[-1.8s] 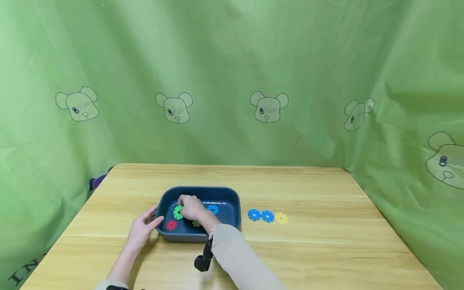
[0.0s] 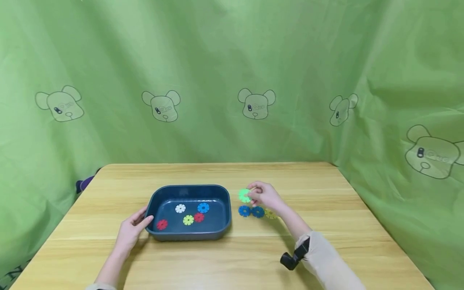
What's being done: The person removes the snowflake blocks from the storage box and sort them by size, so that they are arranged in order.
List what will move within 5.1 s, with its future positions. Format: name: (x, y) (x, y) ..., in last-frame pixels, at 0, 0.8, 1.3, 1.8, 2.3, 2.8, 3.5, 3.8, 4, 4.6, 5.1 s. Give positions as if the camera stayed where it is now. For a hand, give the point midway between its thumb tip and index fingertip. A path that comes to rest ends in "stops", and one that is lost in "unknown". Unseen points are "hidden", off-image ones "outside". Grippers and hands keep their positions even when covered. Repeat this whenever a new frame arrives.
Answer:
green snowflake block: (245, 196) (282, 207) (285, 211) stops
right hand: (258, 192) (295, 203) (298, 207) (297, 208) (295, 199) (271, 186) (224, 187) (215, 192) (213, 194) (213, 202) (213, 207)

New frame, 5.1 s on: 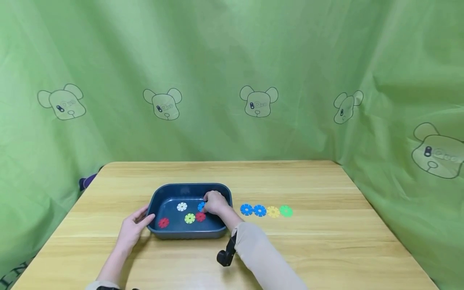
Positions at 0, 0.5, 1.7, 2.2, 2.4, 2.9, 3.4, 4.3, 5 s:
blue snowflake block: (203, 207) (203, 207) (207, 195) (229, 191) (240, 191) (270, 195) (294, 203) (299, 211) (298, 212)
right hand: (215, 205) (215, 205) (221, 190) (243, 187) (254, 187) (284, 192) (307, 199) (313, 208) (303, 199)

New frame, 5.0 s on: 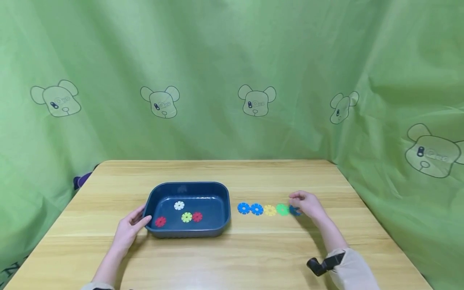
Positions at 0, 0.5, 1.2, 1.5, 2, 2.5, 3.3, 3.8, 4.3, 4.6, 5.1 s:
small lime-yellow snowflake block: (186, 217) (186, 217) (186, 217) (186, 217) (186, 217) (186, 217) (187, 216) (188, 215) (198, 206) (208, 200) (236, 202)
right hand: (299, 198) (279, 189) (241, 183) (224, 185) (203, 196) (198, 209) (199, 215) (201, 210) (212, 201) (222, 196) (249, 198)

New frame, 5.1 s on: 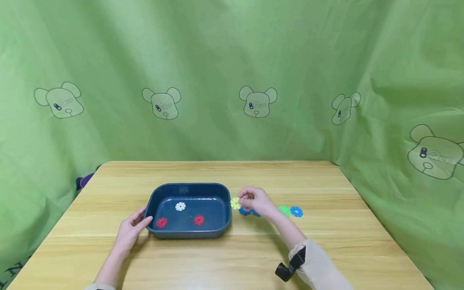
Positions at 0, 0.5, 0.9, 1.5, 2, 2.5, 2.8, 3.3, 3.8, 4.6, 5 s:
small lime-yellow snowflake block: (236, 203) (268, 205) (292, 212) (310, 211) stops
right hand: (250, 200) (282, 202) (305, 208) (323, 209) (322, 209) (323, 208) (319, 198) (289, 183) (250, 183) (209, 199) (207, 208)

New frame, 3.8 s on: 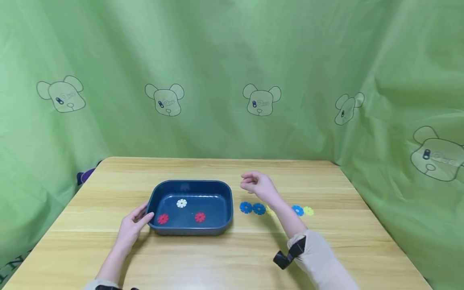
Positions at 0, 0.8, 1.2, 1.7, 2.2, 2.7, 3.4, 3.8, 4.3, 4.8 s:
small red snowflake block: (200, 217) (200, 217) (200, 217) (200, 217) (200, 217) (201, 215) (207, 197) (229, 190) (268, 188) (299, 193)
right hand: (252, 181) (211, 196) (208, 205) (210, 212) (212, 216) (212, 210) (220, 194) (241, 187) (280, 185) (309, 192)

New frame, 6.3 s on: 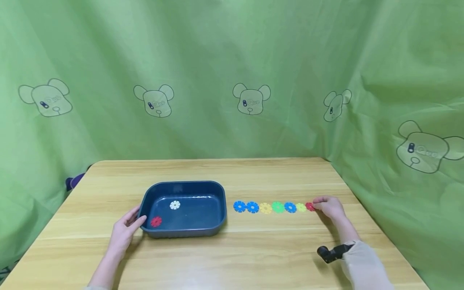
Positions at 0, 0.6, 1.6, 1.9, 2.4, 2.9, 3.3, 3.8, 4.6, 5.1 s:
small white snowflake block: (175, 205) (175, 205) (175, 205) (175, 205) (175, 205) (175, 205) (174, 205) (175, 207) (181, 209) (191, 208)
right hand: (324, 203) (311, 192) (242, 180) (221, 180) (195, 187) (187, 193) (186, 200) (187, 206) (193, 206) (204, 204)

